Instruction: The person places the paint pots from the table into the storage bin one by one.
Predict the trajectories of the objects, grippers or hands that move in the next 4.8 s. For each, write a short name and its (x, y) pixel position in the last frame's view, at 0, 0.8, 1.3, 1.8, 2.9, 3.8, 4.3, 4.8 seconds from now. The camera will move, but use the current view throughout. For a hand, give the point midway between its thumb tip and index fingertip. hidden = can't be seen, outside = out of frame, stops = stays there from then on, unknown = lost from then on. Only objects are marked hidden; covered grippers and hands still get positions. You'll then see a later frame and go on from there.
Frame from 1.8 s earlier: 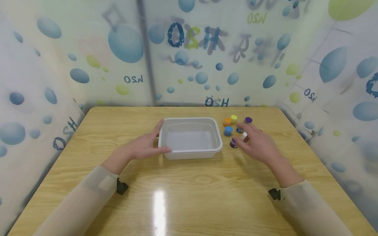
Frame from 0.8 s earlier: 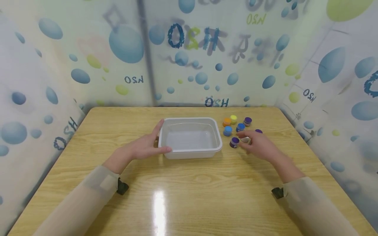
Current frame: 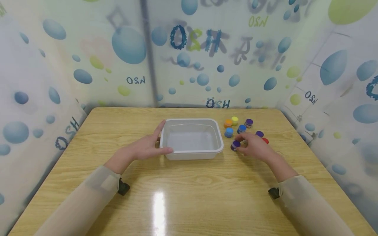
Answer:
purple-lidded paint pot: (236, 146) (236, 134) (227, 124) (205, 121) (175, 133) (173, 135) stops
right hand: (232, 145) (233, 135) (223, 123) (200, 122) (171, 133) stops

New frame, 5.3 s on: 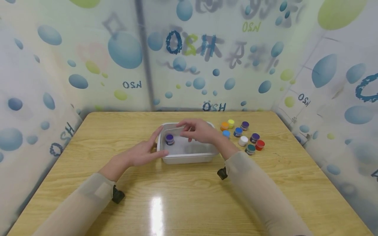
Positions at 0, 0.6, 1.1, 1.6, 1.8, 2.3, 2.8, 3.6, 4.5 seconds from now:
dark green paint pot: (250, 149) (250, 149) (250, 149) (250, 149) (250, 149) (251, 149) (249, 152) (232, 135) (191, 133)
right hand: (175, 131) (209, 132) (234, 139) (249, 144) (249, 146) (247, 148) (245, 151) (228, 137) (188, 133)

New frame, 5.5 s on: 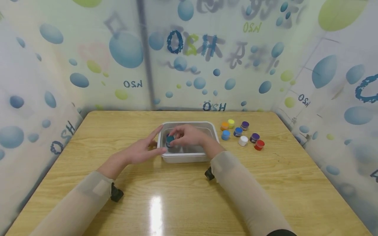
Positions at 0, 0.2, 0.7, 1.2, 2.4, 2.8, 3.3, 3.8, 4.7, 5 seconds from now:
red paint pot: (260, 146) (260, 146) (260, 146) (260, 146) (260, 146) (260, 146) (260, 146) (260, 145) (255, 148) (251, 149)
right hand: (167, 141) (167, 143) (168, 144) (168, 144) (213, 131) (239, 137) (259, 140) (260, 143) (253, 147) (249, 148)

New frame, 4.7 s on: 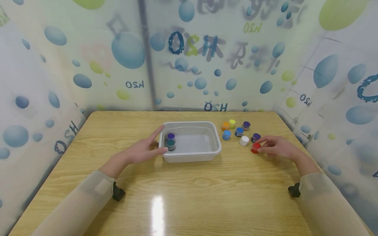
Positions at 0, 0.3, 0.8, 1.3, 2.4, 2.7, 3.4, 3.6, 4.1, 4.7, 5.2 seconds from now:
red paint pot: (256, 147) (252, 149) (239, 141) (215, 135) (175, 138) (175, 144) (175, 149) (173, 150) stops
right hand: (254, 147) (250, 148) (237, 141) (213, 134) (172, 138) (173, 143) (174, 149) (173, 149) (173, 150) (175, 143) (200, 137)

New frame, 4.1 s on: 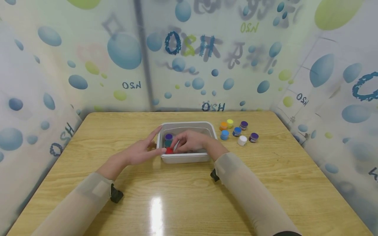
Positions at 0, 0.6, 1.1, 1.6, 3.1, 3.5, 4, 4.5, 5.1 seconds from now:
purple-lidded paint pot: (253, 138) (253, 138) (253, 138) hidden (253, 138) (254, 138) (255, 137) (242, 134) (216, 132)
right hand: (171, 151) (173, 144) (198, 137) (225, 139) (250, 136) (251, 137) (251, 137) (239, 134) (214, 132)

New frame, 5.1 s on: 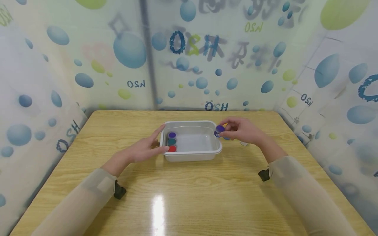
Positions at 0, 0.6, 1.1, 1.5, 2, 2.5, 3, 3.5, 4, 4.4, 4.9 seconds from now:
purple-lidded paint pot: (219, 131) (196, 130) (183, 129) (182, 133) (182, 137) stops
right hand: (217, 131) (193, 131) (180, 129) (179, 134) (179, 137) (179, 137) (179, 138) (178, 137) (178, 134) (183, 129) (213, 127)

